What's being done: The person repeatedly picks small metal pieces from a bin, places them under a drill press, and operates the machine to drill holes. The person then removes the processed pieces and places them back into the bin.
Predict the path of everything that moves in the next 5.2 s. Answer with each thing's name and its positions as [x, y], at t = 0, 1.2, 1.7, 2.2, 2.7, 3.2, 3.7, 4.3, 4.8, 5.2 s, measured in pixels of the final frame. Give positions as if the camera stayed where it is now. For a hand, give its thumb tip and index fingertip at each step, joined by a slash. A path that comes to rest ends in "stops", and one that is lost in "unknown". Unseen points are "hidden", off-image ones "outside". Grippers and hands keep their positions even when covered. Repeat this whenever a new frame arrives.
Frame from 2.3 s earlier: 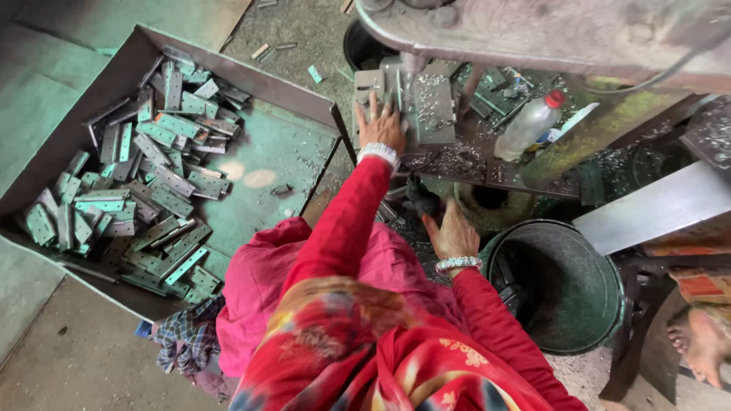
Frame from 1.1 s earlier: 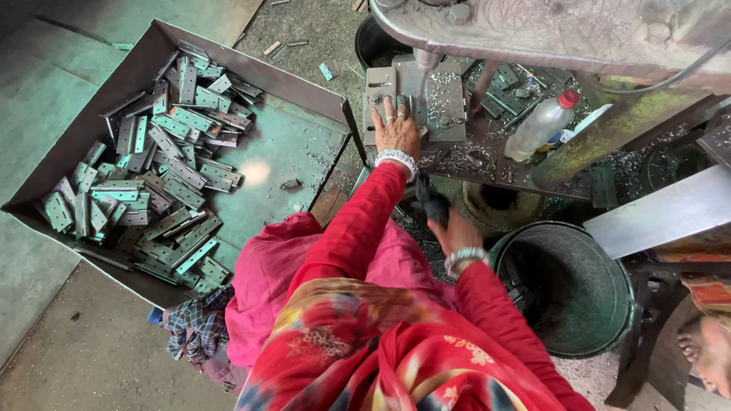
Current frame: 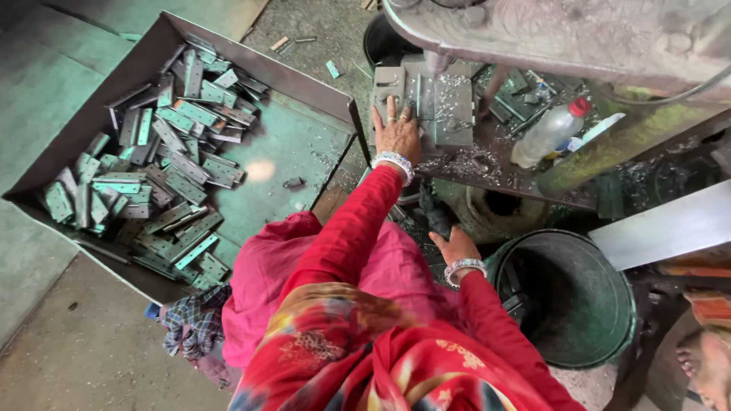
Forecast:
black cloth-wrapped drill press lever: [435, 213] [438, 194] [438, 194] [434, 192] [430, 190] hidden hidden hidden [437, 205] [435, 204]
steel hinge: hidden hidden hidden hidden [244, 192] [428, 162] [437, 180] [448, 178] [418, 138] [418, 136]
left hand: [418, 137]/[414, 126] [231, 182]/[223, 168] [216, 171]/[179, 171] [268, 176]/[259, 162] [252, 197]/[250, 195] [425, 177]/[417, 165] [447, 186]/[432, 170] [432, 177]/[430, 165] [419, 167]/[418, 165] [434, 161]/[419, 140]
right hand: [432, 234]/[450, 235] [450, 186]/[456, 187] [453, 188]/[461, 187] [439, 184]/[450, 185] [437, 181]/[448, 182] [425, 200]/[443, 168] [444, 204]/[456, 186] [466, 198]/[472, 176] [430, 222]/[455, 209] [430, 221]/[455, 207]

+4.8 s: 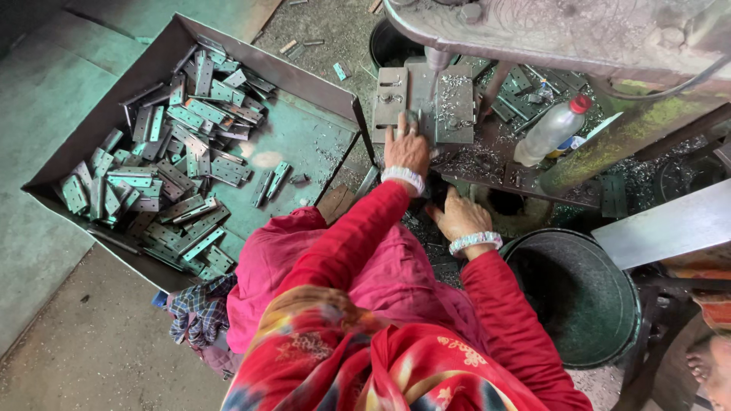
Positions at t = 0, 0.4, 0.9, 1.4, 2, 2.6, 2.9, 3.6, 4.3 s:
black cloth-wrapped drill press lever: [436, 192] [433, 190] [436, 193] [442, 209] [442, 197] [433, 207] [435, 192] [446, 191] [440, 207]
steel hinge: [418, 126] [418, 124] [423, 115] [426, 112] [424, 98] [418, 83] [416, 99] [428, 129] [424, 115]
left hand: [419, 154]/[418, 153] [433, 148]/[419, 127] [415, 143]/[419, 137] [426, 143]/[421, 134] [422, 128]/[416, 120] [424, 114]/[423, 98] [426, 120]/[417, 98] [438, 137]/[427, 127] [418, 146]/[419, 131]
right hand: [429, 208]/[454, 196] [428, 207]/[454, 193] [428, 210]/[453, 198] [436, 232]/[458, 226] [438, 224]/[460, 223] [432, 225]/[454, 222] [439, 204]/[457, 189] [442, 184]/[451, 182] [439, 226]/[457, 224]

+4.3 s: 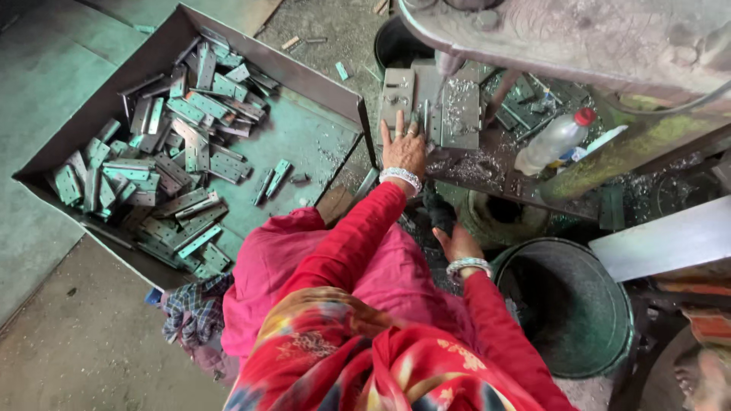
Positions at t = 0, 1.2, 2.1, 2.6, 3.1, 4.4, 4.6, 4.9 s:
black cloth-wrapped drill press lever: [439, 212] [432, 212] [390, 182] [390, 182] hidden [437, 196] [437, 200] [434, 209]
steel hinge: [425, 121] [422, 97] [422, 78] stops
steel hinge: [264, 186] [264, 186] [256, 171] [276, 142] [406, 186] [420, 116] stops
left hand: [419, 152]/[420, 136] [431, 141]/[414, 119] [267, 173]/[259, 170] [300, 150]/[287, 148] [421, 180]/[419, 172] [422, 143]/[420, 136] [424, 138]/[419, 130] [427, 140]/[419, 130]
right hand: [437, 231]/[454, 230] [429, 226]/[450, 226] [414, 174]/[420, 161] [384, 190]/[387, 177] [424, 193]/[425, 176] [430, 219]/[453, 207] [434, 223]/[454, 213] [432, 229]/[450, 225]

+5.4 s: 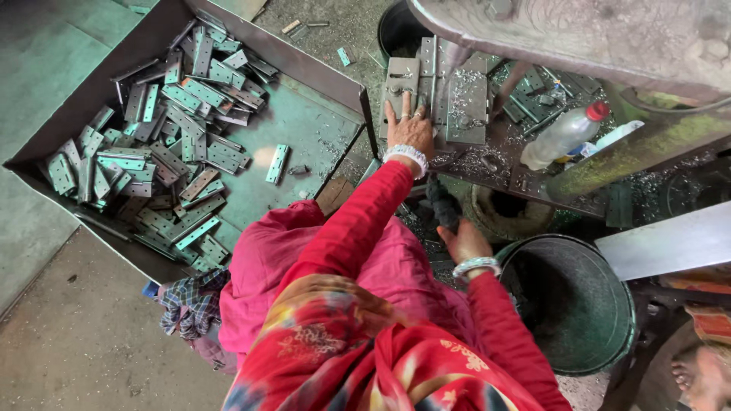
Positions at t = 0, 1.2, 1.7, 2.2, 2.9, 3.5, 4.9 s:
black cloth-wrapped drill press lever: [443, 205] [452, 196] [449, 196] [440, 214] [445, 205] [438, 212] [400, 164]
steel hinge: [433, 97] [432, 141] [427, 136] [429, 107] [432, 99] [429, 84] [433, 74]
steel hinge: [276, 163] [276, 163] [276, 163] [276, 163] [276, 163] [276, 163] [272, 147]
left hand: [429, 134]/[425, 126] [419, 156]/[418, 144] [435, 151]/[426, 131] [436, 130]/[425, 127] [432, 130]/[424, 121] [432, 115]/[426, 101] [288, 151]/[280, 145]
right hand: [440, 225]/[460, 222] [448, 188]/[461, 181] [443, 198]/[459, 189] [435, 230]/[458, 223] [441, 225]/[457, 223] [438, 228]/[456, 228] [440, 158]/[454, 154]

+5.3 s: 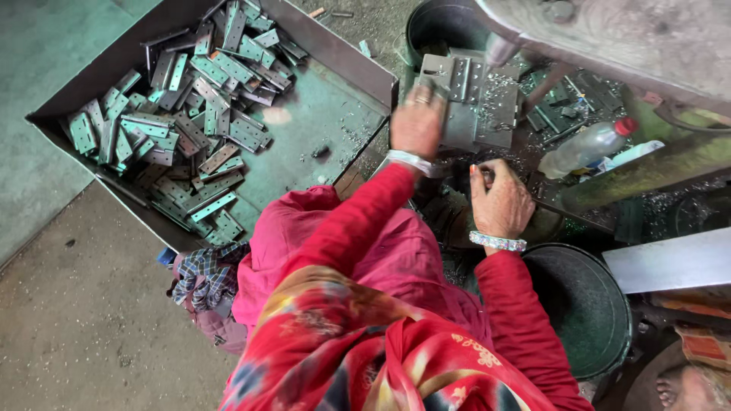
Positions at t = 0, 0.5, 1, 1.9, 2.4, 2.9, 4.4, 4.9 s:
black cloth-wrapped drill press lever: [466, 178] [468, 182] [468, 182] [465, 189] [459, 200] stops
steel hinge: [432, 94] [475, 123] [469, 125] [462, 120] [460, 116] [463, 103] [477, 85] [475, 70]
left hand: [428, 116]/[435, 100] [452, 152]/[447, 143] [455, 143]/[452, 133] [456, 145]/[450, 128] [451, 138]/[447, 123] [454, 139]/[449, 125] [459, 124]/[452, 109] [461, 110]/[456, 97]
right hand: [473, 168]/[483, 170] [465, 182]/[480, 176] [460, 191]/[480, 176] [457, 199]/[480, 186] [452, 217]/[471, 218] [452, 223]/[472, 227] [448, 226]/[467, 229] [451, 225]/[477, 221]

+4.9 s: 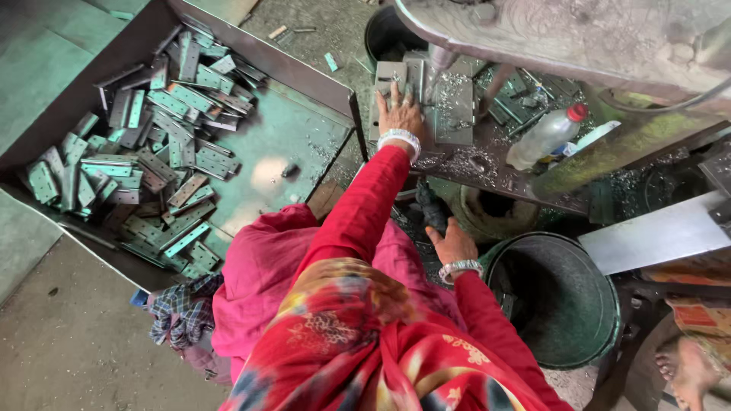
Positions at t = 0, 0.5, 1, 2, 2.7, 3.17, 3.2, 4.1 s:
black cloth-wrapped drill press lever: [432, 209] [438, 194] [436, 194] [425, 213] [424, 210] [424, 215] [429, 214] [427, 197]
steel hinge: [420, 82] [416, 124] [414, 139] [412, 119] [412, 90] [414, 82] [420, 85] hidden
left hand: [420, 119]/[414, 107] [417, 136]/[409, 119] [419, 158]/[413, 140] [415, 149]/[410, 130] [422, 136]/[409, 115] [417, 120]/[412, 104] [418, 123]/[413, 110] [213, 210]/[178, 195]
right hand: [426, 230]/[450, 223] [439, 189]/[448, 184] [437, 194]/[447, 189] [423, 232]/[437, 232] [423, 228]/[441, 230] [420, 230]/[441, 228] [420, 231]/[440, 230] [443, 189]/[449, 191]

